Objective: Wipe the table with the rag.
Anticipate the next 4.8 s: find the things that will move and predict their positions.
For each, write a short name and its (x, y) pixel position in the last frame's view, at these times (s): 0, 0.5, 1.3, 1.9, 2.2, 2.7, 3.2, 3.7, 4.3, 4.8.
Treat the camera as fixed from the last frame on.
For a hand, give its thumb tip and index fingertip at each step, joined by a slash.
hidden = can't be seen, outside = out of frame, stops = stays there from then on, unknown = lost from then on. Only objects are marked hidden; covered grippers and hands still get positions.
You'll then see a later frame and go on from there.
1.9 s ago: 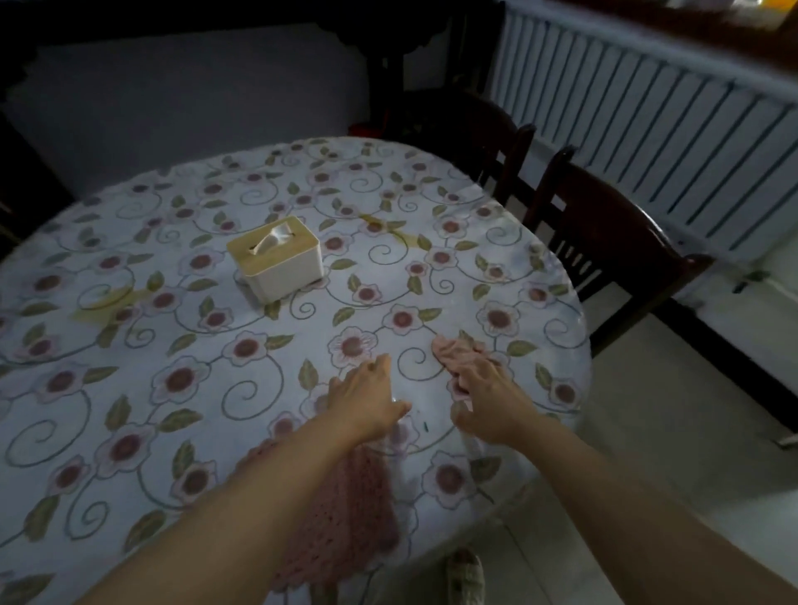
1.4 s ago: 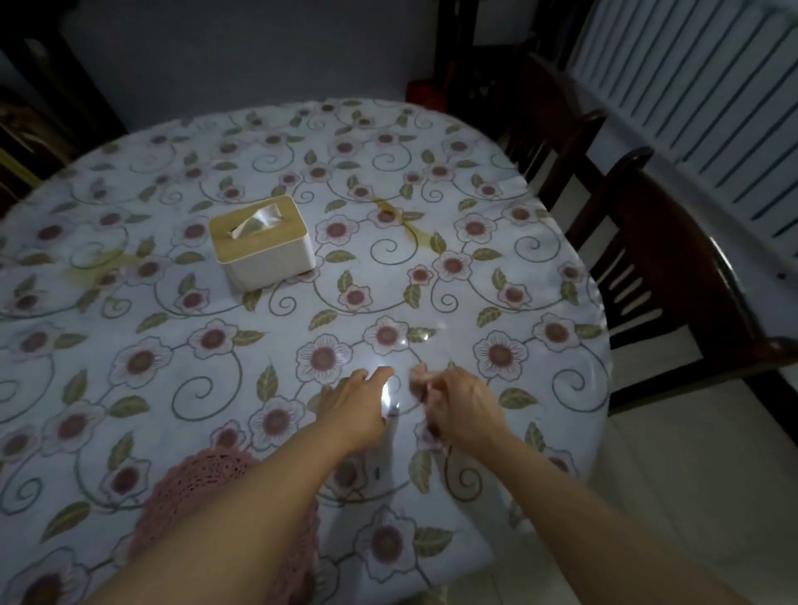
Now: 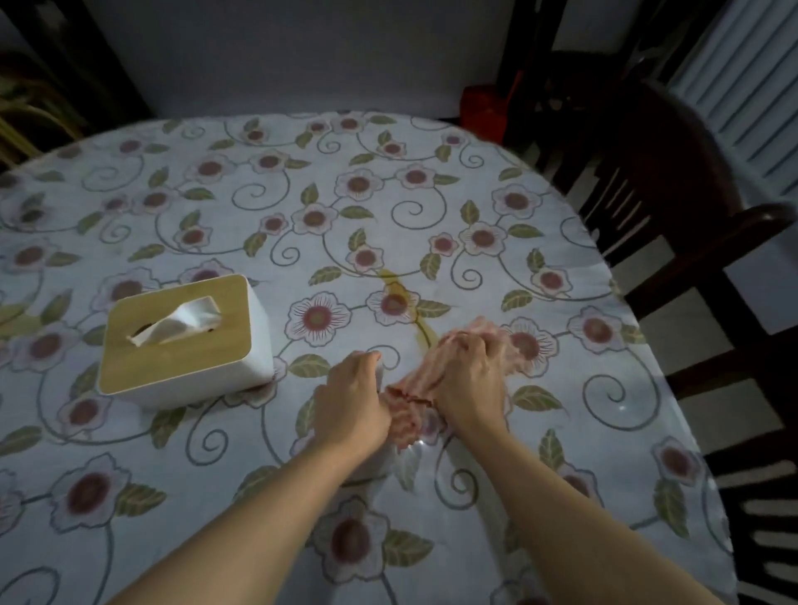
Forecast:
pink rag: (446, 374) (417, 331) (385, 299) (463, 309) (531, 306) (626, 411) (638, 583) outside outside (315, 513)
left hand: (374, 388)/(376, 346) (344, 326)/(336, 289) (334, 312)/(321, 274) (350, 319)/(340, 292) (370, 340)/(364, 304) (411, 404)/(412, 365) (395, 541)/(409, 490) outside outside/(238, 583) (130, 571)/(148, 514)
right hand: (466, 349)/(467, 334) (386, 302)/(423, 270) (355, 310)/(353, 277) (453, 314)/(452, 263) (510, 306)/(521, 280) (604, 398)/(627, 384) (586, 572)/(624, 531) outside outside (301, 541)/(296, 484)

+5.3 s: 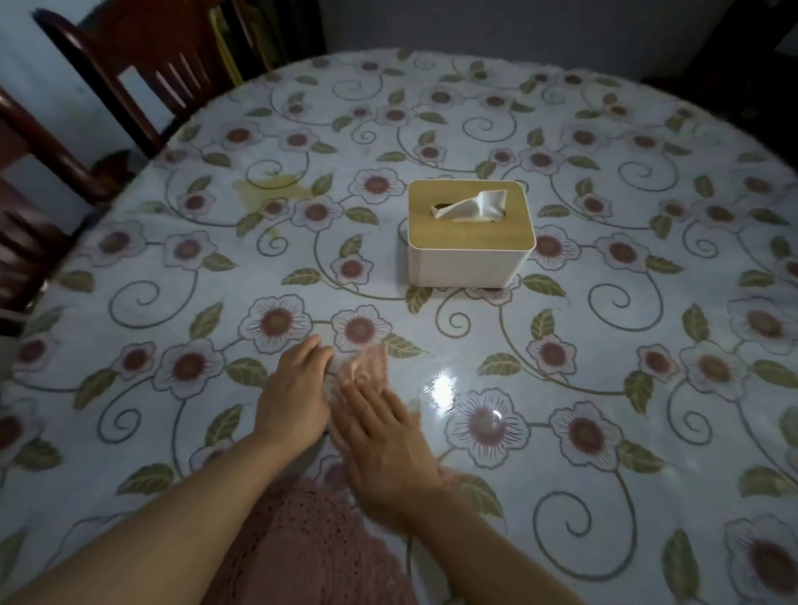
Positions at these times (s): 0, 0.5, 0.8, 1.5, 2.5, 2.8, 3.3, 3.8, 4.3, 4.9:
pink rag: (368, 393) (409, 370) (334, 356) (251, 347) (144, 222) (128, 206) (210, 168) (266, 204) (320, 166) (284, 148)
left hand: (316, 379)/(330, 340) (245, 425)/(265, 379) (197, 410)/(218, 366) (108, 331)/(139, 303) (101, 185)/(139, 179) (95, 158)/(135, 153) (191, 130)/(227, 128) (257, 138)/(287, 145) (296, 145)/(335, 140) (290, 136)/(322, 139)
right hand: (344, 443)/(339, 398) (362, 392)/(387, 343) (299, 385)/(310, 334) (239, 365)/(251, 297) (161, 204)/(166, 195) (147, 186)/(156, 173) (214, 152)/(244, 149) (260, 194)/(289, 206) (316, 162)/(341, 152) (261, 141)/(291, 136)

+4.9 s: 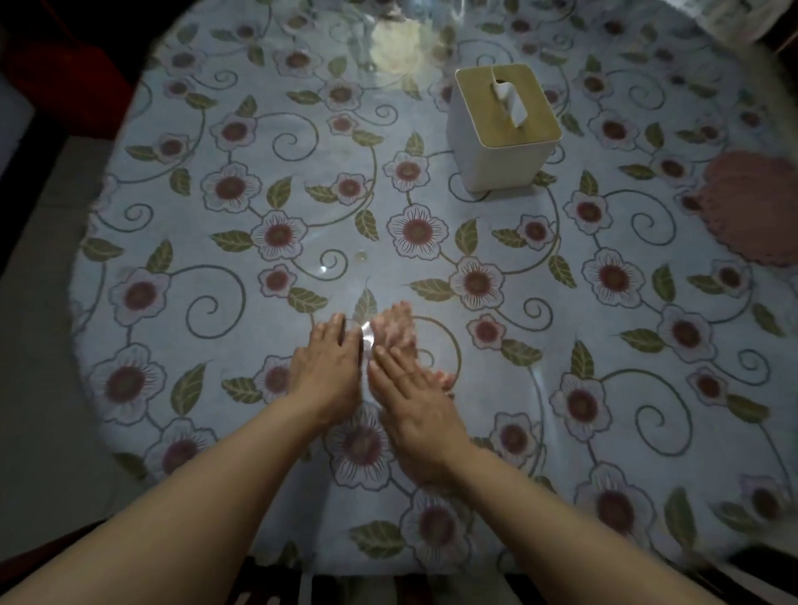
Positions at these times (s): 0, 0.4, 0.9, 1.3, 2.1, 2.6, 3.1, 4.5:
pink rag: (401, 349) (507, 389) (578, 463) (595, 448) (680, 358) (527, 280) (407, 252) (453, 421)
left hand: (353, 369)/(357, 316) (370, 421)/(371, 344) (458, 446)/(478, 368) (509, 412)/(527, 344) (536, 310)/(549, 275) (393, 275)/(389, 234) (337, 263)/(329, 230) (268, 380)/(286, 354)
right hand: (383, 399)/(373, 350) (445, 397)/(483, 359) (549, 442)/(621, 429) (588, 437)/(641, 422) (674, 329)/(728, 320) (520, 277)/(541, 234) (407, 274)/(397, 241) (394, 444)/(454, 409)

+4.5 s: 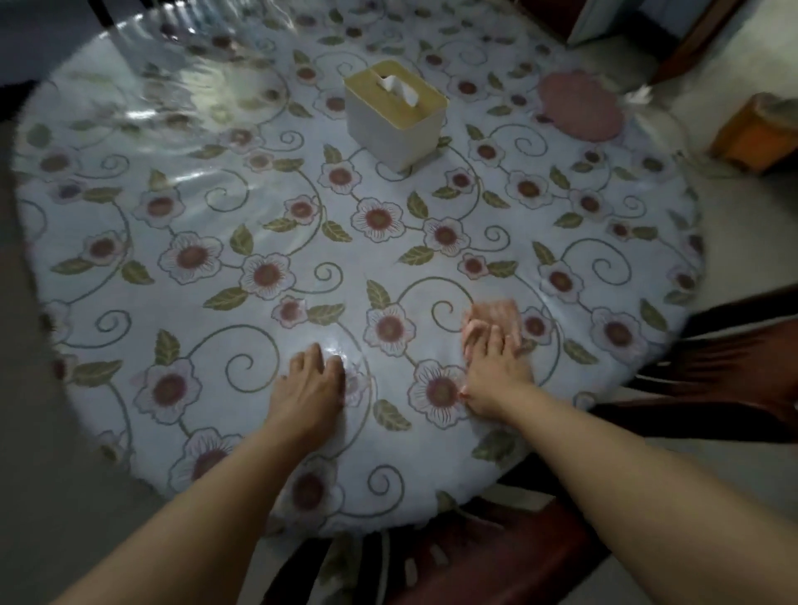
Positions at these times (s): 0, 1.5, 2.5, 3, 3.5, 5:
pink rag: (491, 334) (239, 375) (312, 195) (147, 159) (203, 146) (189, 75)
left hand: (339, 387)/(339, 361) (152, 319)/(177, 301) (152, 196)/(169, 178) (120, 152)/(147, 139) (117, 114)/(144, 105) (161, 39)/(186, 36)
right hand: (461, 377)/(485, 328) (214, 388)/(225, 337) (292, 197)/(320, 181) (144, 193)/(136, 144) (183, 147)/(221, 140) (171, 75)/(198, 72)

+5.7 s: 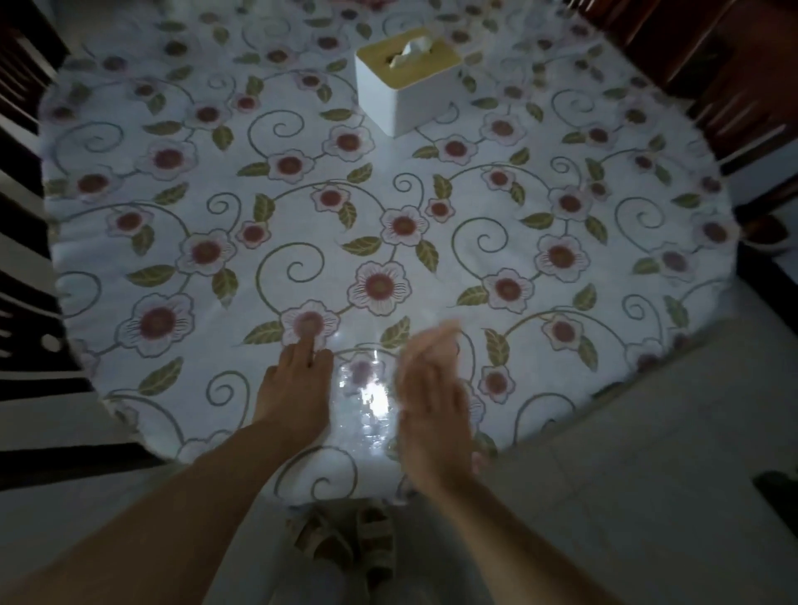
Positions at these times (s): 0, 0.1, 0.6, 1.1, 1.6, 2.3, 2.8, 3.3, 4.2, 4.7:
pink rag: (431, 368) (394, 381) (409, 319) (257, 327) (323, 259) (306, 237) (200, 189) (145, 202) (57, 89) outside
left hand: (318, 389)/(327, 355) (325, 390)/(336, 358) (248, 354)/(255, 322) (154, 306)/(172, 280) (169, 264)/(184, 235) (161, 163)/(186, 154) (138, 138)/(169, 122) (47, 133)/(89, 117) outside outside
right hand: (417, 411)/(413, 368) (384, 430)/(376, 378) (377, 334)/(401, 293) (219, 341)/(203, 295) (291, 244)/(320, 211) (279, 217)/(308, 182) (151, 157)/(157, 132) (110, 170)/(117, 157) (3, 39)/(16, 36) outside

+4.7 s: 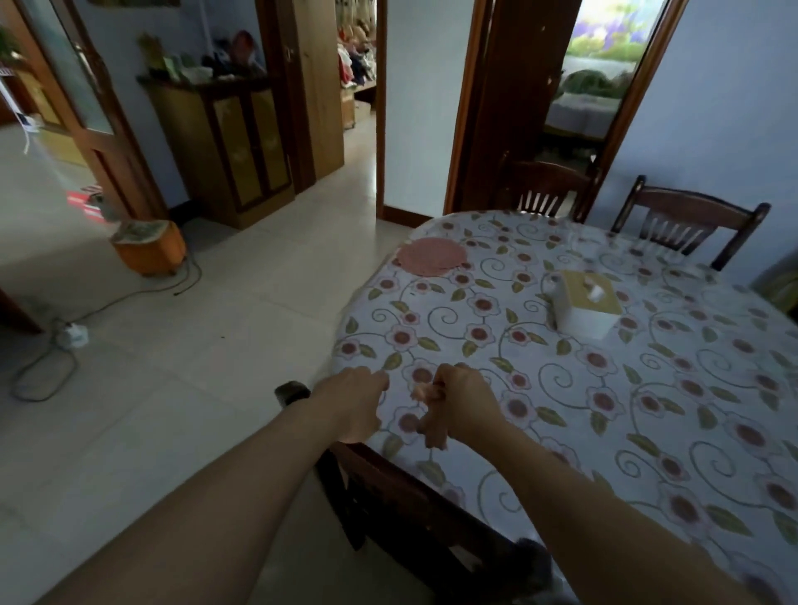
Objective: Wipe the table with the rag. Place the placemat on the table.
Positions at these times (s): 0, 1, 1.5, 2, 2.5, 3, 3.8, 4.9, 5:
pink rag: (433, 409) (385, 277) (408, 314) (415, 307) (415, 307) (415, 307) hidden hidden hidden
stack of pink lace placemats: (431, 257) (431, 257) (431, 257) (431, 257) (429, 264) (423, 262) (469, 189) (518, 189) (521, 190)
left hand: (385, 412)/(389, 376) (341, 246)/(360, 240) (382, 246)/(400, 243) (416, 231)/(427, 235) (444, 243)/(457, 243) (429, 247)/(433, 247) (462, 175)/(469, 180) (519, 180)/(525, 179) (522, 182)/(529, 180)
right hand: (433, 424)/(437, 398) (382, 258)/(379, 255) (406, 279)/(426, 280) (426, 257)/(445, 267) (436, 262)/(444, 285) (433, 258)/(443, 265) (481, 189)/(498, 186) (542, 220)/(551, 217) (544, 227)/(553, 223)

